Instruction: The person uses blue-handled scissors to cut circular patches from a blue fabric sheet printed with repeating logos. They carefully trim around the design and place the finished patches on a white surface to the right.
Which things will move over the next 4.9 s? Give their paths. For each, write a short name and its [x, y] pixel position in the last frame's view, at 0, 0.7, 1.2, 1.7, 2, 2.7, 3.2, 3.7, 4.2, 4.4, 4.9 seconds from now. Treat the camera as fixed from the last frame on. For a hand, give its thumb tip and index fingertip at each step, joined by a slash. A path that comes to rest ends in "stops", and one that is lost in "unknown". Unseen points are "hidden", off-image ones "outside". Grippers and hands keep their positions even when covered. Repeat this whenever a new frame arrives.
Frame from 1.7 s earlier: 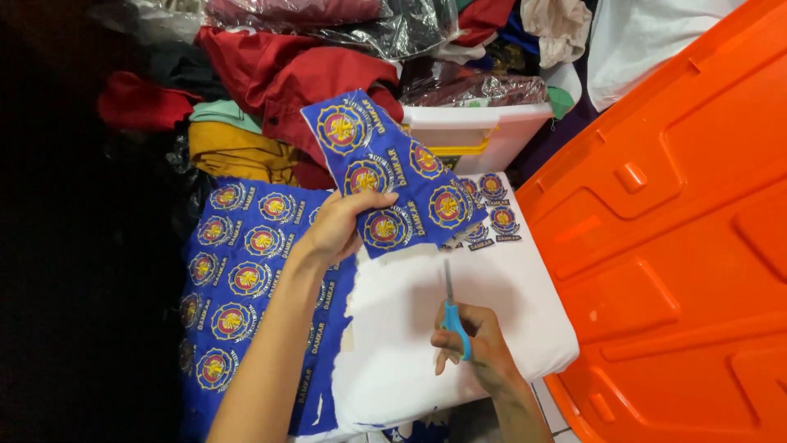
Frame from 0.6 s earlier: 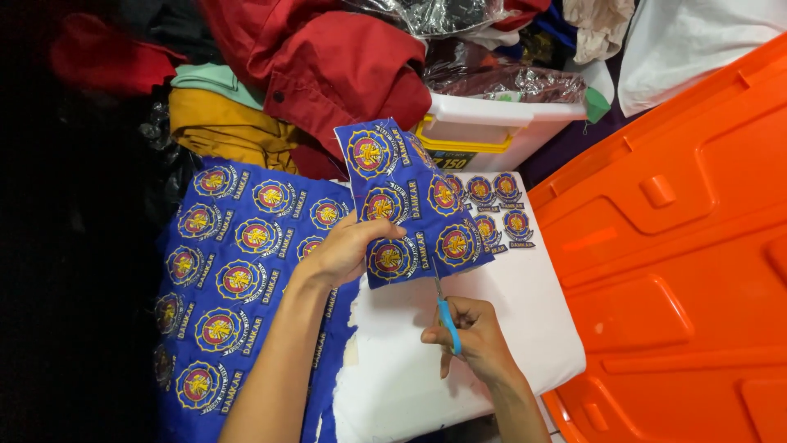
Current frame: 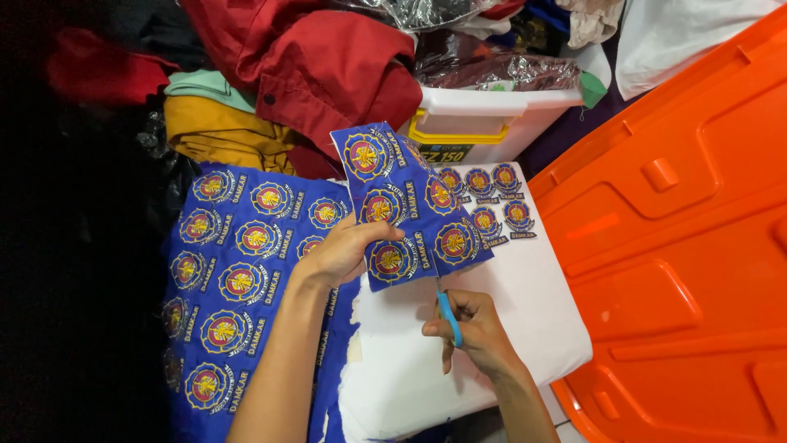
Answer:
blue-handled scissors: [444, 302] [446, 296] [445, 296] [449, 295] [456, 294] [454, 296] [502, 299] [478, 205] [400, 297] [385, 308] [433, 286]
smaller blue fabric sheet with logos: [408, 207] [414, 213] [417, 217] [418, 221] [423, 228] [422, 230] [413, 197] [361, 189] [302, 267] [295, 311] [310, 308]
left hand: [403, 234]/[409, 218] [406, 245]/[415, 232] [405, 253]/[418, 242] [409, 261]/[420, 244] [411, 273]/[425, 259] [410, 276]/[426, 261] [412, 248]/[421, 240] [317, 227]/[397, 188] [251, 238]/[221, 201] [237, 316]/[135, 266] [390, 301]/[394, 282]
right hand: [423, 328]/[447, 332] [424, 321]/[446, 327] [419, 318]/[450, 328] [426, 314]/[424, 307] [433, 315]/[434, 274] [430, 318]/[436, 268] [473, 315]/[463, 289] [411, 210]/[436, 171] [371, 313]/[405, 309] [364, 323]/[400, 325] [400, 298]/[431, 312]

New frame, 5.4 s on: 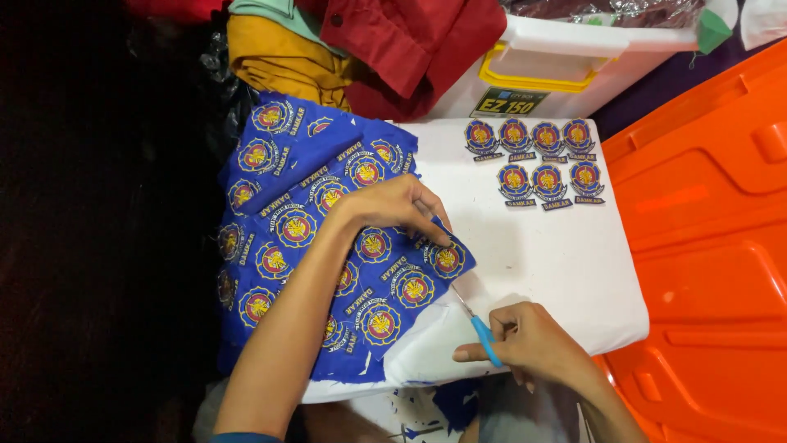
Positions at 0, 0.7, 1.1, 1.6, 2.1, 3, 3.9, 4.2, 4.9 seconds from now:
blue-handled scissors: [477, 324] [472, 318] [472, 311] [465, 309] [462, 304] [457, 297] [447, 287] [443, 284] [442, 279]
left hand: [445, 246]/[447, 237] [451, 251]/[450, 239] [451, 248]/[451, 235] [450, 247]/[450, 236] [449, 246]/[452, 234] [456, 247]/[456, 233] [461, 250]/[464, 234] stops
right hand: [454, 357]/[511, 347] [456, 355]/[498, 347] [457, 347]/[497, 345] [448, 342]/[488, 338] [447, 336]/[486, 332] [444, 326]/[485, 318] [432, 318]/[473, 311] [431, 313]/[468, 306] [419, 305]/[448, 298]

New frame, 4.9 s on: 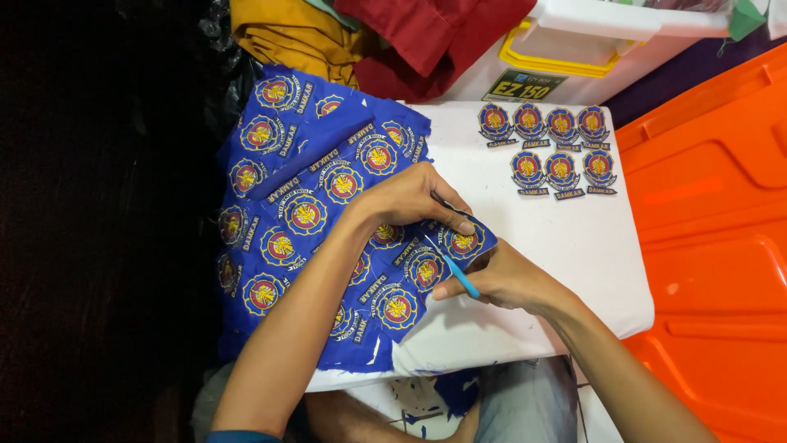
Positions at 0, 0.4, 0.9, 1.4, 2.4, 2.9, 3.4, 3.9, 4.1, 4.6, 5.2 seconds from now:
blue-handled scissors: [453, 267] [453, 263] [456, 260] [452, 257] [490, 233] [489, 244] [506, 263] [517, 254] [520, 246] [517, 243] [526, 284]
square blue logo patch: hidden hidden hidden hidden [458, 241] [456, 251] [473, 261] [482, 248] [487, 240] [483, 234] [471, 217]
left hand: [475, 235]/[478, 217] [475, 234]/[477, 215] [475, 228]/[479, 214] [472, 225]/[475, 212] [481, 199]/[477, 202] [458, 198]/[460, 206] [458, 198]/[456, 208] [471, 208]/[469, 216] [466, 243]/[469, 227] [465, 215]/[467, 213] [473, 215]/[467, 209]
right hand: [429, 293]/[458, 286] [426, 291]/[451, 284] [440, 289]/[472, 292] [431, 282]/[453, 278] [461, 244]/[493, 251] [460, 256]/[492, 267] [472, 266]/[508, 285] [477, 251]/[514, 271] [481, 246]/[516, 268] [484, 238]/[509, 262] [501, 309]/[517, 314]

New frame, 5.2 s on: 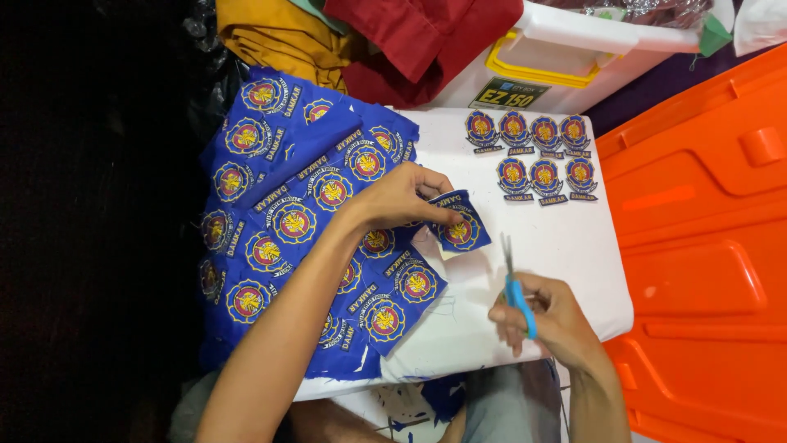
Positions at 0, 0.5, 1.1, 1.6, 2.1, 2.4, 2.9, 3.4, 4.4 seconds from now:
blue-handled scissors: [514, 289] [469, 293] [471, 281] [467, 274] [469, 274] [469, 278] [497, 288] [472, 274] [506, 203]
square blue logo patch: [460, 223] [459, 222] [461, 223] [465, 227] [470, 227] [471, 213] [469, 197] [466, 208] [472, 190]
left hand: [462, 221]/[455, 215] [459, 222]/[457, 208] [459, 225]/[456, 210] [456, 228]/[454, 213] [464, 229]/[463, 212] [462, 216]/[462, 201] [464, 196]/[463, 185] [463, 206]/[465, 191] [463, 205]/[453, 200]
right hand: [489, 314]/[505, 319] [449, 326]/[484, 324] [454, 309]/[491, 307] [450, 305]/[487, 300] [451, 305]/[488, 296] [455, 304]/[491, 293] [473, 316]/[510, 313] [449, 300]/[485, 303] [472, 199]/[501, 227]

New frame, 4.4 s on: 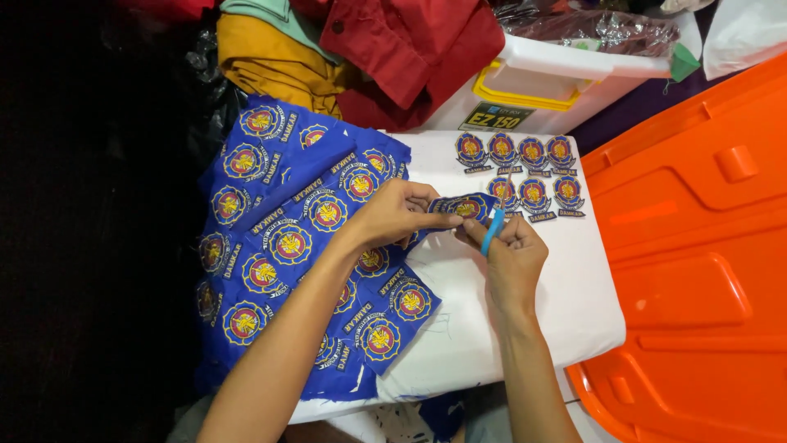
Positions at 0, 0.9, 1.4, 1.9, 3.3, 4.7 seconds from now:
blue-handled scissors: [497, 221] [508, 217] [514, 214] [523, 208] [406, 286] [457, 158]
square blue logo patch: [464, 209] [463, 209] [458, 206] [457, 202] [404, 115] [398, 94]
left hand: [455, 224]/[445, 219] [447, 232]/[446, 227] [438, 216]/[441, 210] [439, 216]/[441, 215] [404, 93]/[403, 110] [413, 101]/[397, 87]
right hand: [464, 218]/[493, 245] [470, 228]/[502, 239] [478, 223]/[501, 228] [479, 208]/[501, 218] [420, 319]/[436, 314] [425, 180]/[443, 170]

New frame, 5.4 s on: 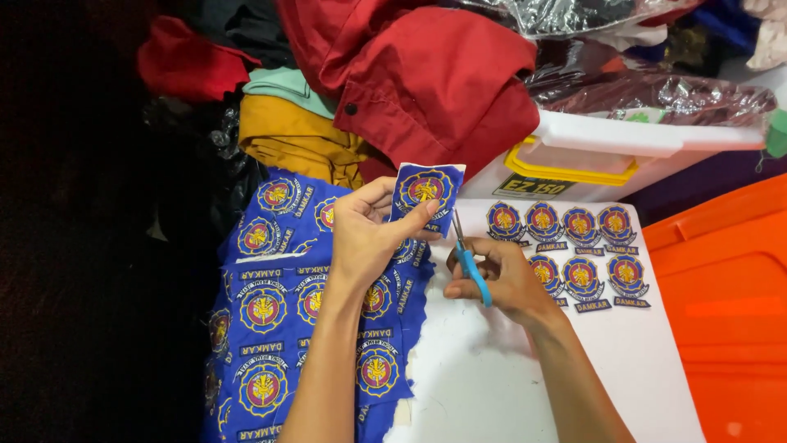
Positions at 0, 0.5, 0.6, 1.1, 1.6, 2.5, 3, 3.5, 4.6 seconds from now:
left hand: [442, 205]/[430, 191] [443, 213]/[430, 193] [444, 217]/[431, 194] [442, 220]/[431, 196] [443, 223]/[434, 200] [443, 221]/[434, 201] [442, 219]/[431, 199] [441, 221]/[432, 200] [444, 228]/[436, 203]

